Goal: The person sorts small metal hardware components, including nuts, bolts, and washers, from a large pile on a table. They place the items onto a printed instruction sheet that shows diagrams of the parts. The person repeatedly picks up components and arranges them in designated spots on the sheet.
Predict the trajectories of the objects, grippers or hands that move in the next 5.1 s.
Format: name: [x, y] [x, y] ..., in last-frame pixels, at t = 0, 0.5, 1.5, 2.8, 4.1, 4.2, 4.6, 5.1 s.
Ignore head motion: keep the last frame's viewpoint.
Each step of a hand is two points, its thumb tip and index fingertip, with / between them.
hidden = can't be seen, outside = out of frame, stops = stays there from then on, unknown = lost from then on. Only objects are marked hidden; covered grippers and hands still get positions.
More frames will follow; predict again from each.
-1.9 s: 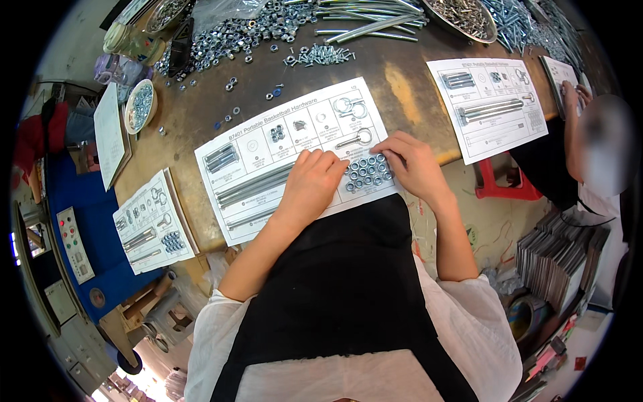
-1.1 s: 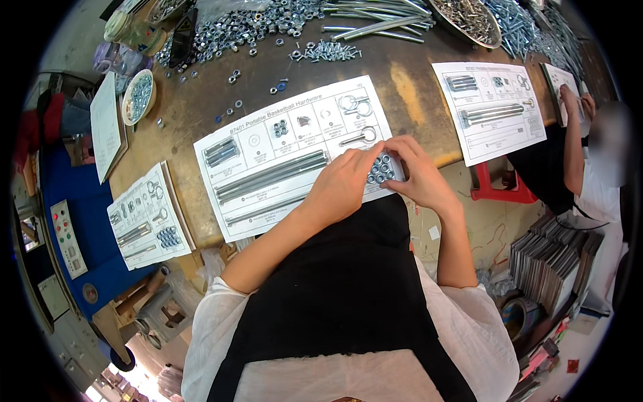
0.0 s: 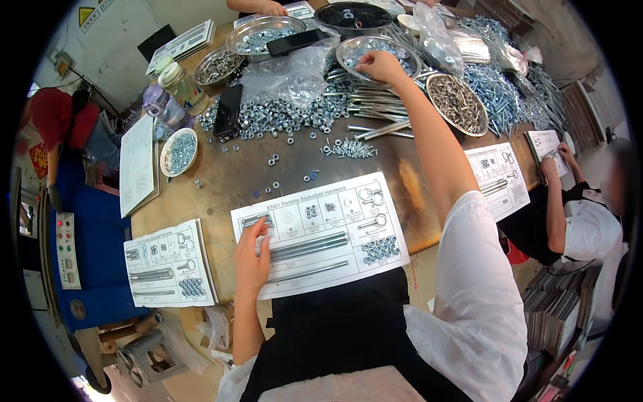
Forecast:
small stack of flat washers: hidden hidden [371, 59] [332, 218] [322, 264] [320, 264] [319, 262] [286, 213]
left hand: [266, 237]/[264, 217] [265, 231]/[267, 217] [269, 236]/[274, 229] [327, 223]/[321, 215] [314, 270]/[313, 255] [313, 269]/[312, 256] [313, 268]/[312, 253] [286, 221]/[285, 210]
right hand: [360, 71]/[366, 62] [361, 75]/[359, 67] [368, 66]/[368, 58] [332, 192]/[316, 180] [322, 273]/[317, 259] [320, 273]/[315, 258] [320, 271]/[317, 260] [319, 267]/[314, 258]

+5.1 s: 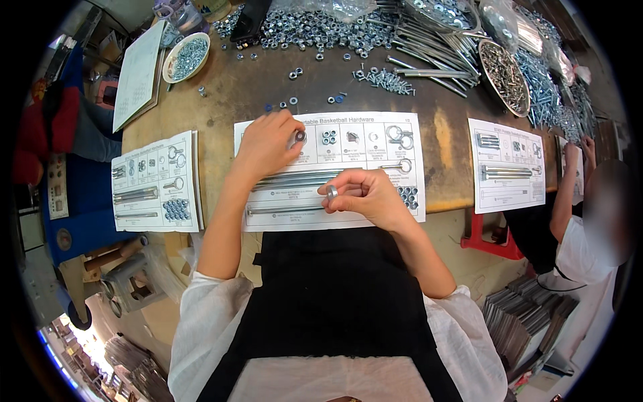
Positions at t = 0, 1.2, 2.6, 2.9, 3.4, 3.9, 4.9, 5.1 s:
left hand: [298, 144]/[298, 132] [298, 158]/[293, 146] [316, 163]/[318, 144] [351, 93]/[341, 87] [339, 112]/[339, 103] [339, 132]/[344, 120] [348, 136]/[353, 124] [359, 117]/[358, 109]
right hand: [329, 204]/[325, 192] [329, 194]/[326, 186] [413, 31]/[414, 31] [375, 81]/[373, 81] [370, 97]/[371, 95] [356, 138]/[360, 135] [357, 139]/[363, 132] [390, 112]/[389, 105]

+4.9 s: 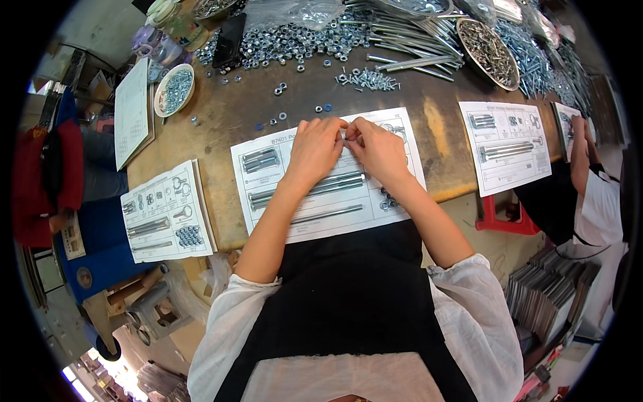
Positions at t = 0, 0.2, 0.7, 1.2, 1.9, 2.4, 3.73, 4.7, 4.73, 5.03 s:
printed hardware sheet: [328, 176] [328, 176] [328, 176] [328, 176] [328, 176] [328, 176] [203, 198] [162, 223] [162, 222] [152, 223]
few small screws: hidden hidden [396, 88] [351, 141] [343, 142] [156, 194] stops
left hand: [340, 141]/[343, 129] [348, 121]/[345, 113] [360, 87]/[355, 82] [345, 148]/[347, 136] [336, 146]/[346, 128] [246, 175]/[243, 169] [166, 257]/[161, 241] [136, 258]/[134, 246] [136, 258]/[134, 246] [133, 260]/[129, 254]
right hand: [350, 143]/[354, 135] [378, 109]/[375, 103] [397, 92]/[402, 85] [356, 150]/[362, 143] [350, 147]/[355, 140] [414, 133]/[417, 120] [298, 129]/[291, 118] [198, 187]/[197, 184] [199, 186]/[197, 183] [299, 124]/[290, 123]

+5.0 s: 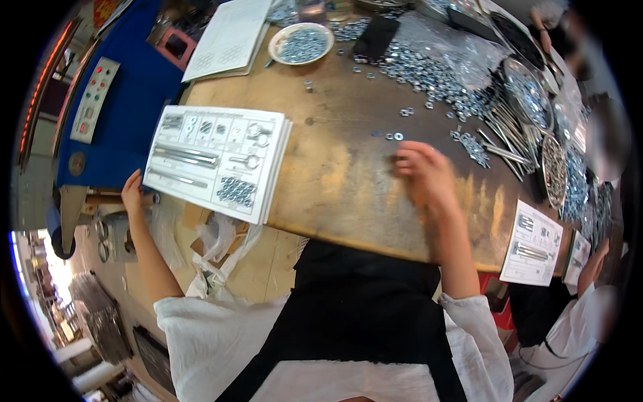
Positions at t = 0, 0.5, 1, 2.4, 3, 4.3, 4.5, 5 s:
printed hardware sheet: [532, 244] [532, 244] [524, 245] [410, 208] [405, 207] stops
long steel bolt: hidden hidden hidden [503, 150] [536, 137] [379, 235] stops
left hand: [140, 177]/[139, 169] [109, 143]/[112, 131] [191, 128]/[198, 124] [321, 185]/[321, 166] [313, 201]/[318, 184] [343, 230]/[349, 216] [325, 226]/[328, 214] [324, 223]/[328, 208]
right hand: [410, 151]/[401, 145] [542, 265]/[546, 262] [538, 277]/[543, 262] [504, 167]/[504, 156] [541, 154]/[545, 148] [423, 248]/[427, 242] [425, 247]/[428, 242] [430, 245]/[432, 237]

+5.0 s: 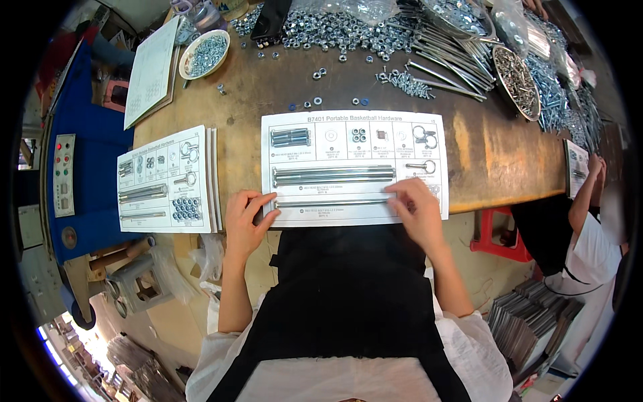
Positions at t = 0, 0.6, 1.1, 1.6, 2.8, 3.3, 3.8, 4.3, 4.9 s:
handful of steel lock nuts: hidden [335, 40] [324, 71] [332, 83] [335, 87] [335, 91] [330, 93] [332, 95] [402, 151]
left hand: [275, 211]/[273, 196] [307, 43]/[308, 34] [314, 87]/[319, 63] [320, 95]/[317, 80] [321, 91]/[316, 87] [327, 96]/[319, 90] [313, 100]/[314, 88] [326, 97]/[328, 86] [405, 162]/[411, 149]
right hand: [391, 200]/[391, 191] [365, 47]/[357, 37] [352, 85]/[332, 62] [354, 87]/[352, 80] [351, 89]/[353, 78] [356, 97]/[351, 86] [354, 91]/[353, 90] [344, 101]/[348, 93] [434, 156]/[434, 142]

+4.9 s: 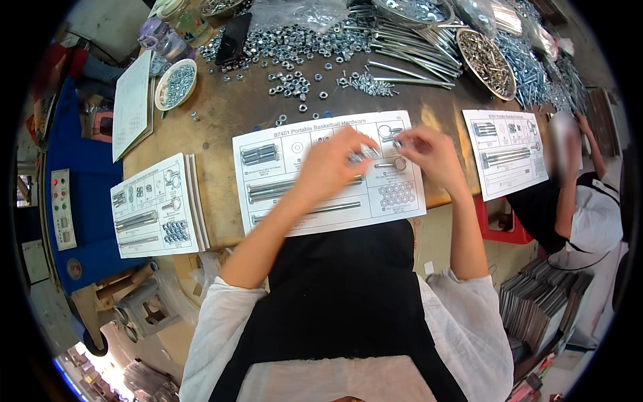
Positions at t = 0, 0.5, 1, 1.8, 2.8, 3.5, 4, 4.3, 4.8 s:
handful of steel lock nuts: [370, 152] [399, 199] [398, 201] stops
few steel lock nuts: hidden hidden hidden hidden [298, 111] [332, 95] [336, 103] [399, 179] [399, 189]
left hand: [370, 163]/[375, 149] [394, 210]/[395, 196] [393, 213]/[395, 195] [293, 106]/[292, 103] [285, 108]/[279, 110] [274, 102]/[268, 96] [295, 111]/[292, 103] [379, 186]/[380, 175] [379, 192]/[390, 185]
right hand: [401, 152]/[399, 138] [409, 205]/[408, 193] [411, 203]/[411, 190] [314, 104]/[316, 99] [303, 107]/[301, 106] [332, 101]/[331, 87] [339, 110]/[336, 100] [403, 185]/[399, 173] [409, 185]/[403, 180]

